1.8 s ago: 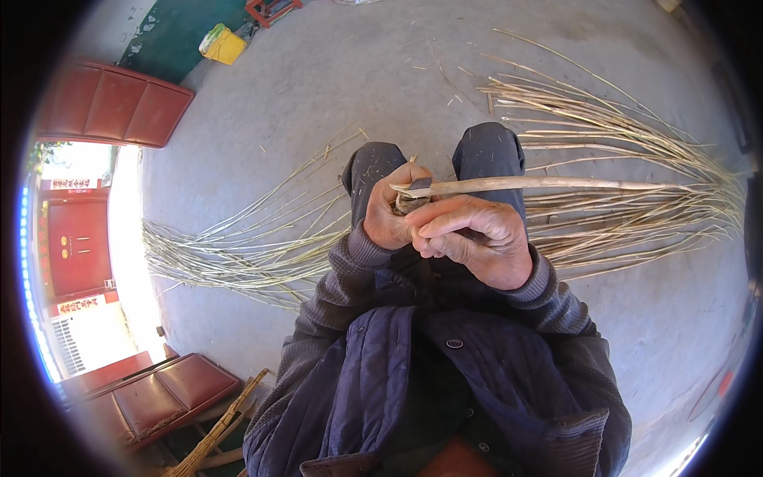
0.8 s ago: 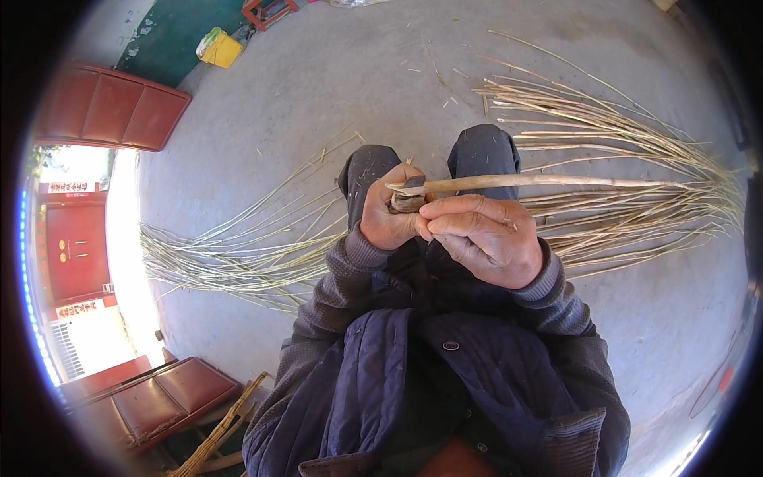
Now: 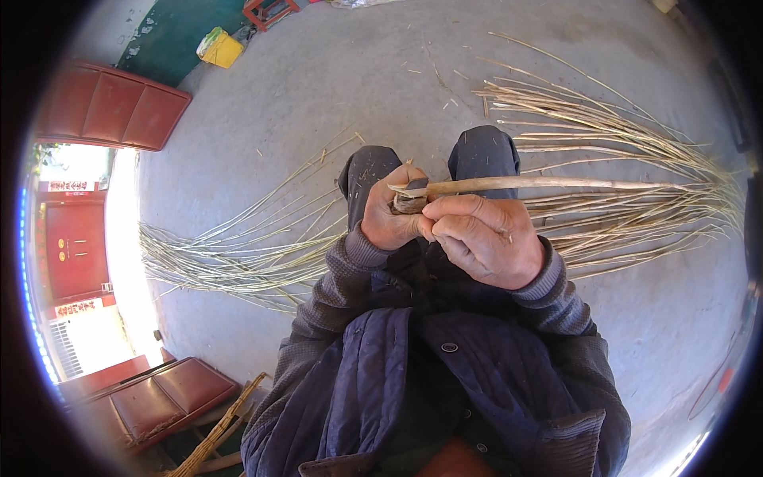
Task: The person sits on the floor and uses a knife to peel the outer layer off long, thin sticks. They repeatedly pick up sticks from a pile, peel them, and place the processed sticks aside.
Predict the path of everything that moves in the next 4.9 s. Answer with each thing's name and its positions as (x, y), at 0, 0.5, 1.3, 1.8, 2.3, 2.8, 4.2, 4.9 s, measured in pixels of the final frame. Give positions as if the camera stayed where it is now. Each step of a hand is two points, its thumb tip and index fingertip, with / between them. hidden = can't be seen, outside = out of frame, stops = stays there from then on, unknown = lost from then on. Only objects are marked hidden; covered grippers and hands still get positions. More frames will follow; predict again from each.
right hand: (441, 231)/(441, 225) (452, 223)/(454, 222) (462, 219)/(455, 221) (457, 233)/(454, 223) (443, 232)/(442, 221) (447, 229)/(446, 218) (438, 236)/(451, 222) (436, 236)/(448, 224)

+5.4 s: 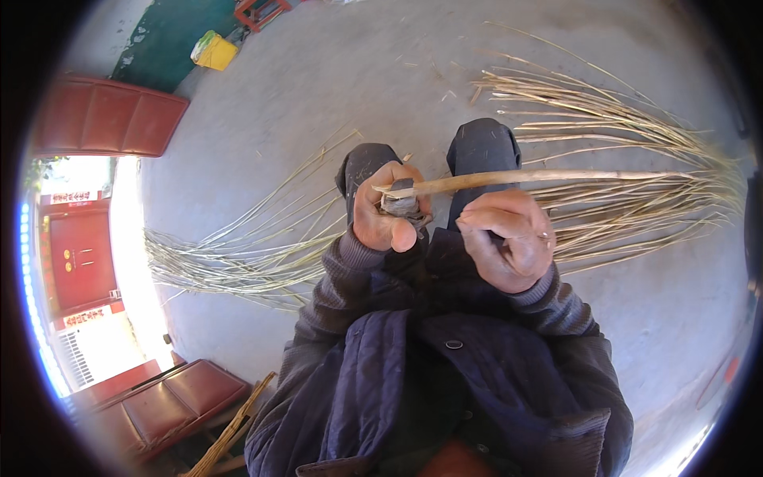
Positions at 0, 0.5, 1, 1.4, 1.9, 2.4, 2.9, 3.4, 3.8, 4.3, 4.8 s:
small knife with cloth-wrapped handle: (402, 202) (397, 203) (403, 204) (402, 203) (399, 201) (397, 202) (374, 196) (359, 209) (361, 228) (362, 213) (330, 202)
long thin bamboo stick: (533, 175) (523, 177) (531, 180) (531, 179) (537, 178) (542, 178) (528, 177) (523, 191) (517, 205) (520, 194) (508, 180)
left hand: (403, 249)/(414, 195) (404, 256)/(415, 194) (424, 239)/(418, 197) (428, 240)/(418, 195) (429, 233)/(414, 196) (431, 232)/(413, 194) (400, 217)/(390, 186) (390, 219)/(374, 200) (380, 244)/(375, 213) (363, 222)/(358, 197) (346, 210)/(333, 186)
right hand: (455, 223)/(468, 216) (410, 271)/(408, 227) (420, 250)/(418, 228) (423, 245)/(436, 228) (428, 238)/(442, 227) (431, 241)/(448, 233) (461, 195)/(463, 164) (404, 221)/(410, 199) (388, 244)/(390, 209) (385, 228)/(382, 185) (381, 209)/(379, 178)

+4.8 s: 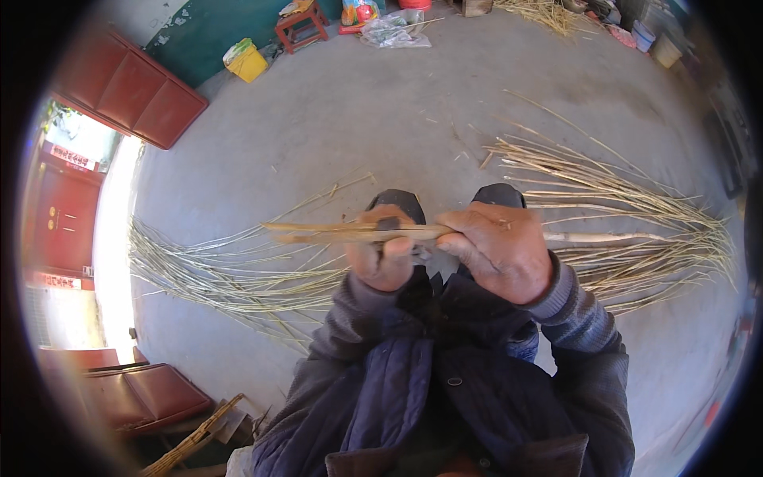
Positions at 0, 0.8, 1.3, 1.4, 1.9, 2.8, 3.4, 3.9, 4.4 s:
long thin bamboo stick: (544, 236) (542, 239) (505, 235) (492, 242) (457, 226) (435, 223) (421, 217) (422, 221) (414, 217)
left hand: (411, 244)/(395, 222) (418, 240)/(404, 228) (414, 241)/(398, 228) (427, 248)/(410, 233) (414, 233)/(404, 219) (403, 225)/(393, 215) (417, 223)/(396, 211) (426, 230)/(407, 213) (404, 228)/(392, 209)
right hand: (444, 247)/(447, 222) (444, 246)/(448, 232) (451, 251)/(457, 235) (447, 255)/(454, 237) (452, 243)/(460, 220) (450, 232)/(455, 215) (435, 230)/(439, 213) (437, 233)/(441, 216) (431, 233)/(432, 206)

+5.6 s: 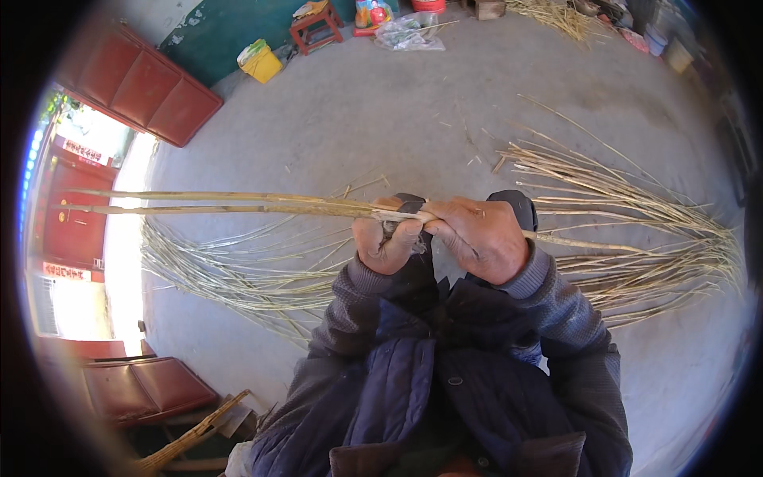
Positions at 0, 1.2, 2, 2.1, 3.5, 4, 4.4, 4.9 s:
small knife with cloth-wrapped handle: (405, 228) (387, 224) (393, 229) (393, 229) (392, 214) (380, 217) (379, 216) (396, 222)
long thin bamboo stick: (411, 216) (414, 216) (398, 220) (398, 218) (399, 203) (396, 202) (389, 195) (396, 202)
left hand: (412, 221)/(399, 215) (405, 224)/(389, 214) (402, 226)/(388, 216) (400, 225)/(387, 216) (382, 198)/(396, 211) (370, 196)/(387, 211) (371, 192)/(386, 209) (380, 199)/(396, 215)
right hand: (437, 230)/(434, 211) (440, 232)/(439, 217) (420, 231)/(420, 217) (420, 230)/(420, 215) (410, 211)/(417, 205) unknown

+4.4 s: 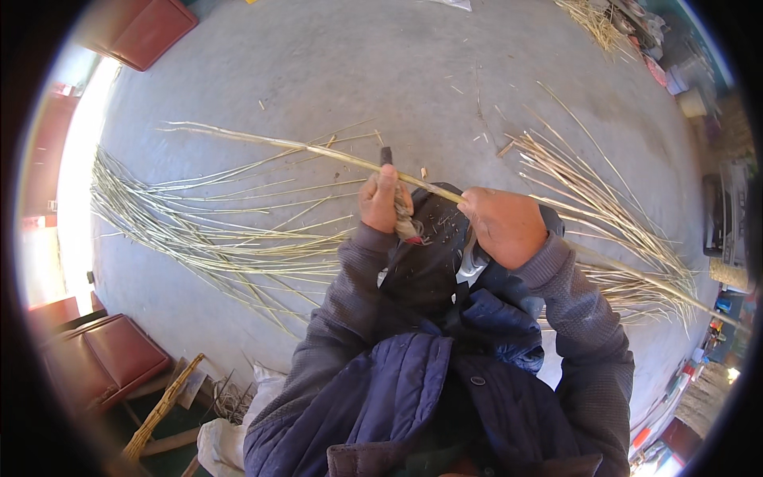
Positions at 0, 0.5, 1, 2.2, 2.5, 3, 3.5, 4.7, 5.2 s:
small knife with cloth-wrapped handle: (398, 204) (421, 217) (423, 216) (412, 215) (427, 223) (424, 221) (394, 214) (406, 225) (380, 219)
long thin bamboo stick: (423, 185) (430, 196) (425, 196) (420, 194) (401, 196) (388, 192) (326, 181) (364, 198) (346, 191)
left hand: (394, 172)/(407, 195) (407, 185)/(420, 207) (399, 183)/(414, 204) (395, 182)/(411, 210) (414, 192)/(421, 215) (420, 195)/(429, 217) (382, 183)/(398, 207) (390, 196)/(401, 214) (371, 190)/(386, 212)
right hand: (461, 210)/(470, 208) (444, 206)/(459, 208) (449, 205)/(456, 206) (452, 207)/(461, 209) (451, 212)/(460, 214) (452, 212)/(459, 212) (459, 206)/(465, 208) (430, 215)/(439, 216) (440, 214)/(451, 216)

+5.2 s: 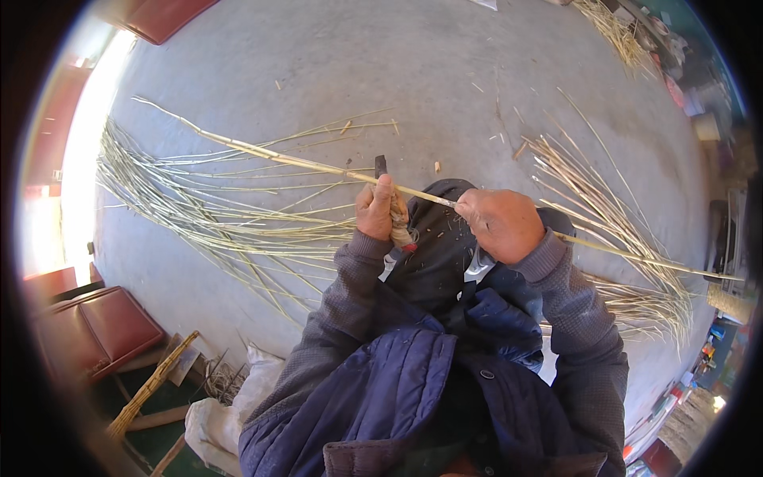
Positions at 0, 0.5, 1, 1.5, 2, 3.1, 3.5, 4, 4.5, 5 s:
small knife with cloth-wrapped handle: (395, 209) (428, 224) (398, 213) (425, 222) (403, 213) (429, 217) (438, 217) (439, 219) (445, 217) (433, 218)
long thin bamboo stick: (364, 178) (358, 182) (346, 179) (331, 175) (318, 170) (311, 170) (306, 167) (298, 166) (249, 160) (245, 164)
left hand: (389, 179)/(402, 202) (417, 192)/(427, 216) (391, 184)/(403, 207) (411, 192)/(421, 212) (398, 187)/(408, 203) (414, 186)/(421, 206) (431, 190)/(435, 206) (432, 192)/(438, 208) (439, 190)/(447, 215) (436, 192)/(445, 209)
right hand: (458, 210)/(468, 213) (446, 211)/(457, 214) (454, 209)/(462, 212) (436, 206)/(449, 212) (443, 202)/(452, 208) (447, 200)/(453, 204) (446, 203)/(453, 206) (457, 208)/(463, 214) (460, 207)/(465, 210) (425, 181)/(435, 167)

